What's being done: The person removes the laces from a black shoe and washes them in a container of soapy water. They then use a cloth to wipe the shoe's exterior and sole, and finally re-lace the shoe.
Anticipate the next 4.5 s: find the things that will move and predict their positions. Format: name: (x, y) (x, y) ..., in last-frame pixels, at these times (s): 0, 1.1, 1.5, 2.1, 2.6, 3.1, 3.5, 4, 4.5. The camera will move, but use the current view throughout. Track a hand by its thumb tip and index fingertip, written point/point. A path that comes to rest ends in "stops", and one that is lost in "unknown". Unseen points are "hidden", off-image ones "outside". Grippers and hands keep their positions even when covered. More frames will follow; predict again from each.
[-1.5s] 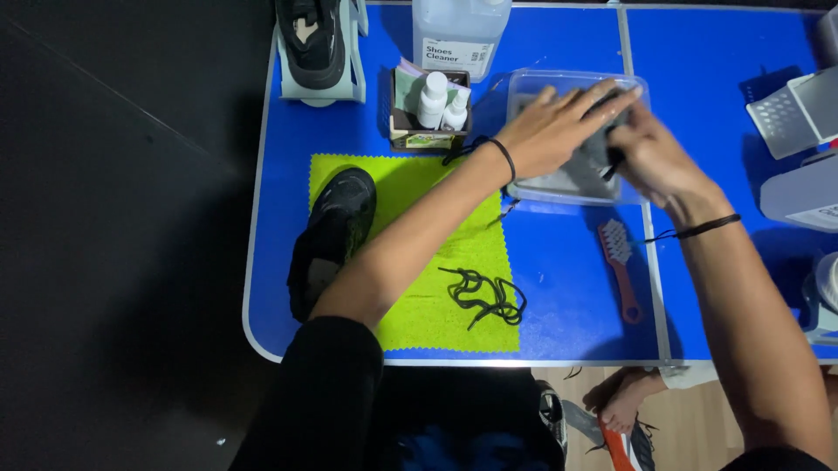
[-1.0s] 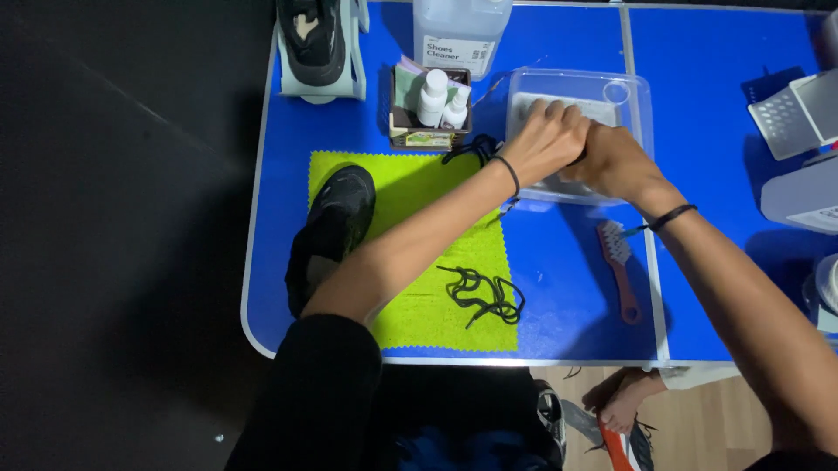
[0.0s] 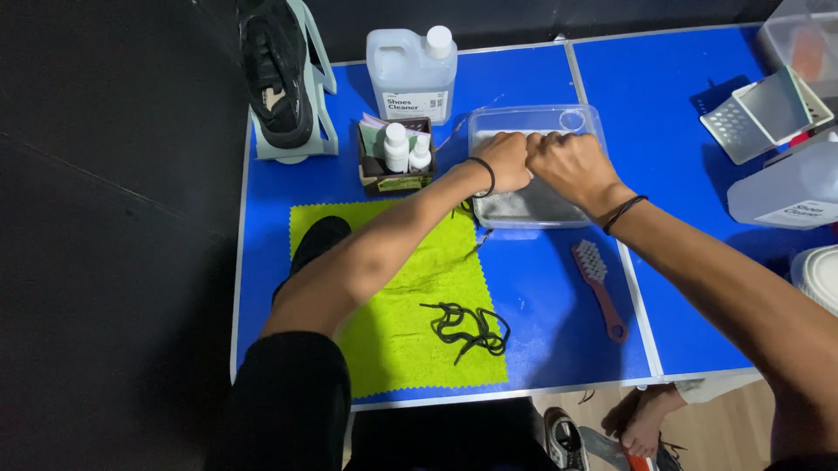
gray and yellow cloth: hidden (555, 149) (550, 149) (542, 151) (535, 152) (539, 144) (568, 140) hidden hidden
left hand: (521, 172)/(516, 168) (547, 158)/(560, 126) (559, 139)/(561, 150) (534, 177)/(530, 173) (539, 185)/(528, 172) (541, 172)/(524, 157) (552, 147)/(575, 115) (559, 130)/(558, 143) (539, 165)/(549, 172)
right hand: (550, 152)/(545, 151) (564, 166)/(566, 143) (555, 179)/(556, 178) (560, 153)/(557, 151) (556, 132)/(558, 153) (570, 125)/(566, 138) (581, 146)/(583, 149) (560, 182)/(576, 177) (570, 172)/(577, 178)

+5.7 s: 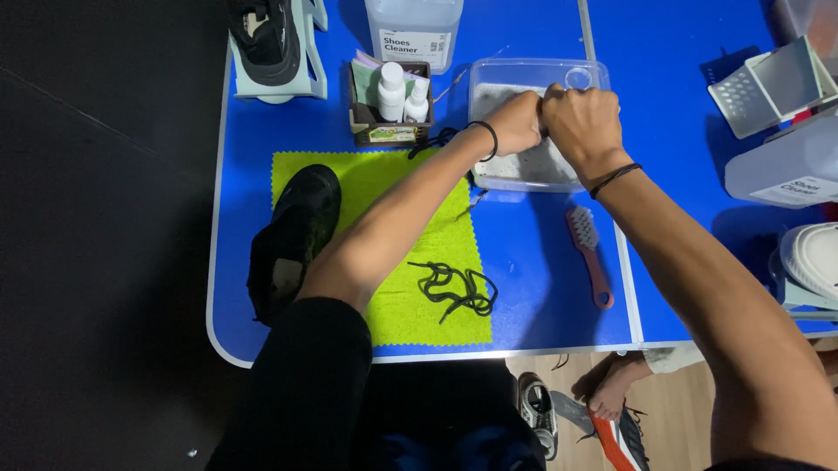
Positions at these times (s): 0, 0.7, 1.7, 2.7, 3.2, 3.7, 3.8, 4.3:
gray and yellow cloth: hidden (570, 100) (567, 124) (525, 194) (496, 198) (445, 258) (475, 226) (392, 342)
left hand: (526, 135)/(526, 125) (582, 112)/(565, 87) (485, 22)/outside (382, 149)/(450, 103) (364, 200)/(465, 173) (351, 209)/(437, 167) (370, 227)/(452, 188) (338, 256)/(353, 201)
right hand: (575, 108)/(568, 115) (622, 96)/(614, 89) (584, 107)/(577, 69) (521, 211)/(549, 160) (477, 217)/(471, 180) (433, 277)/(424, 242) (450, 240)/(452, 195) (404, 355)/(392, 302)

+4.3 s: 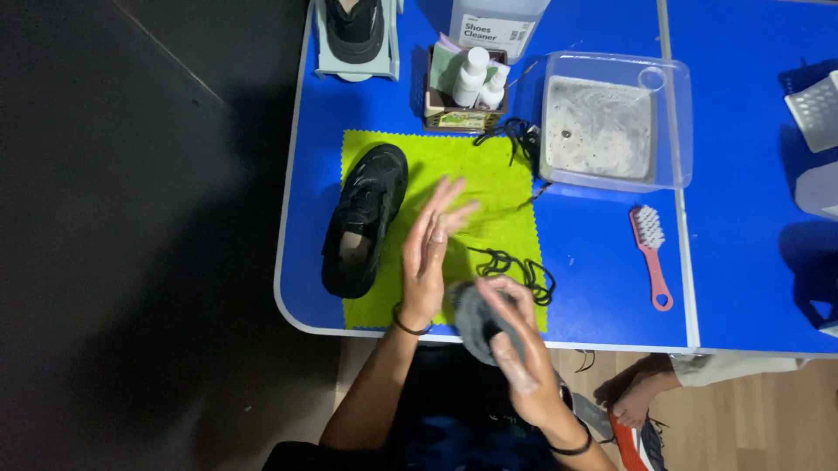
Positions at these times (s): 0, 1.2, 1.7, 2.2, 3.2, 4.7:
gray and yellow cloth: (482, 322) (462, 274) (489, 277) (490, 297) (471, 286) (595, 278)
left hand: (440, 234)/(451, 183) (455, 290)/(450, 284) (464, 328)/(488, 297) (462, 291)/(472, 268) (456, 274)/(431, 312) (408, 262)/(411, 228)
right hand: (499, 335)/(480, 284) (504, 351)/(505, 281) (549, 272)/(524, 235) (529, 289)/(503, 263) (509, 291)/(512, 285) (782, 298)/(768, 295)

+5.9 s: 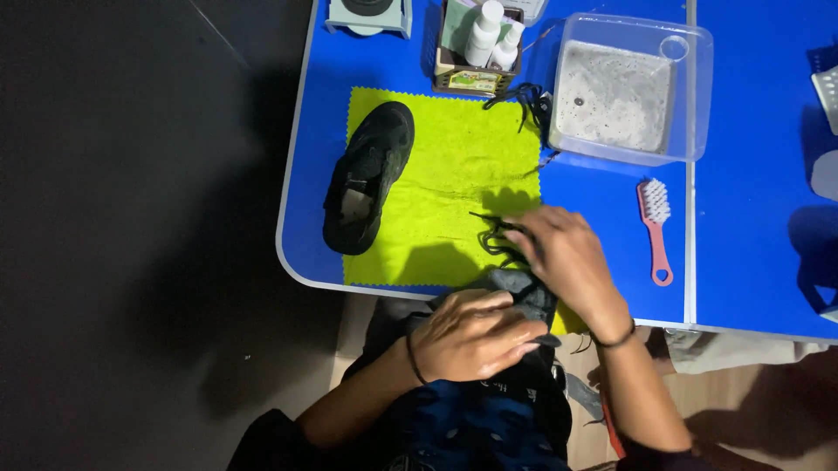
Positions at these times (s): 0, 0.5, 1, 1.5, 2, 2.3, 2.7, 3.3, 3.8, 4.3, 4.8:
gray and yellow cloth: (524, 301) (532, 303) (535, 303) (491, 298) (499, 297) (497, 297) (503, 299) (508, 302) (514, 307) stops
black shoelace: (498, 237) (504, 245) (577, 255) (515, 241) (502, 232) stops
left hand: (532, 338)/(538, 328) (493, 291)/(514, 285) (480, 314)/(495, 312) (479, 274)/(486, 255) (489, 276)/(485, 241) (493, 271)/(478, 246) (487, 266)/(483, 273) (497, 270)/(492, 250) (496, 276)/(490, 290) (504, 269)/(486, 286) (497, 280)/(475, 295)
right hand: (509, 237)/(510, 220) (508, 226)/(509, 218) (624, 205)/(637, 196) (505, 276)/(501, 266) (497, 259)/(494, 262) (491, 261)/(491, 260) (515, 250)/(509, 252) (504, 259)/(499, 249) (504, 265)/(496, 262) (519, 241)/(517, 241) (550, 180)/(554, 183)

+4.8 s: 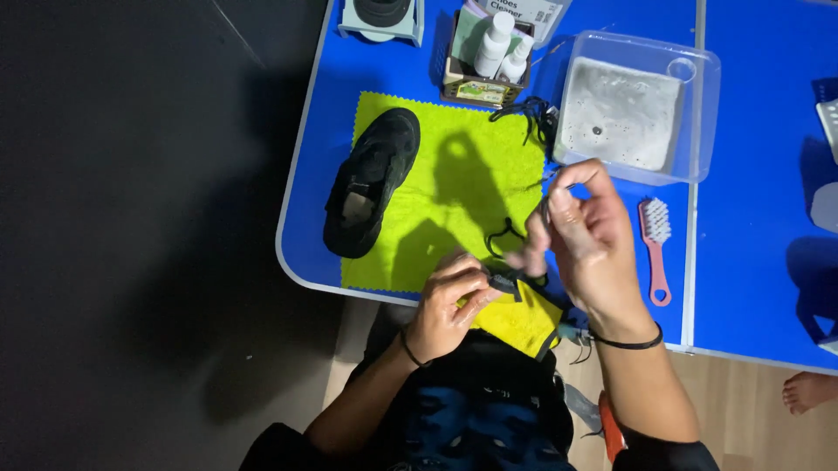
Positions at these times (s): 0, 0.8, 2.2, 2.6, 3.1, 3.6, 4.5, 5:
gray and yellow cloth: (522, 314) (509, 311) (512, 313) (501, 320) (509, 310) (498, 307) (497, 289) (523, 224)
black shoelace: (511, 243) (495, 262) (569, 219) (557, 227) (565, 219) (592, 215) (584, 233) (570, 264)
left hand: (501, 288)/(478, 302) (477, 279)/(459, 295) (469, 294)/(455, 311) (468, 289)/(450, 303) (468, 292)/(451, 306) (451, 276)/(437, 290) (488, 280)/(477, 286) (468, 234)/(465, 226)
right hand: (560, 190)/(563, 193) (528, 269)/(523, 284) (620, 156)/(608, 181) (482, 291)/(453, 262) (631, 151)/(620, 172) (656, 209)/(651, 197) (528, 299)/(505, 271) (579, 253)/(577, 243)

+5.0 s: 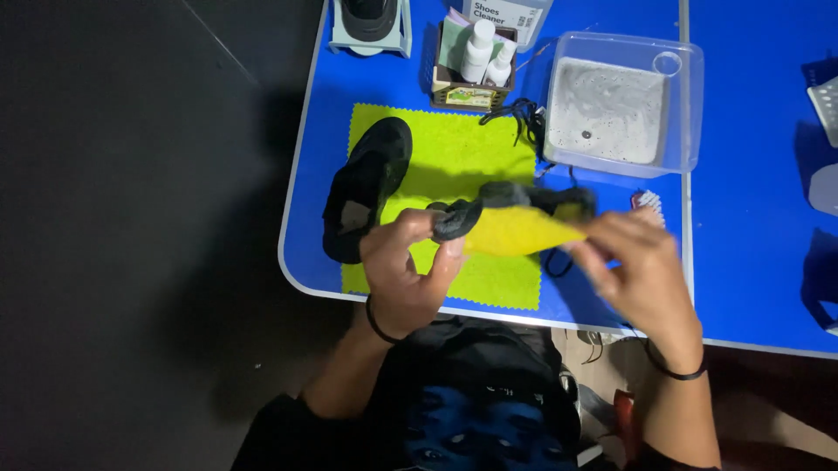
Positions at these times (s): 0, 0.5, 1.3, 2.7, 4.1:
gray and yellow cloth: (513, 222) (511, 247) (492, 238) stops
black shoelace: (559, 259) (586, 236) (581, 248) (568, 241) (542, 181)
black shoe: (367, 187) (367, 187) (367, 187) (377, 186) (448, 114)
left hand: (453, 233)/(450, 225) (493, 241)/(463, 205) (520, 265)/(527, 272) (425, 241)/(393, 220) (439, 174)/(432, 177)
right hand: (566, 248)/(565, 238) (596, 275)/(582, 253) (536, 291)/(538, 253) (543, 254)/(535, 246) (547, 196)/(552, 195)

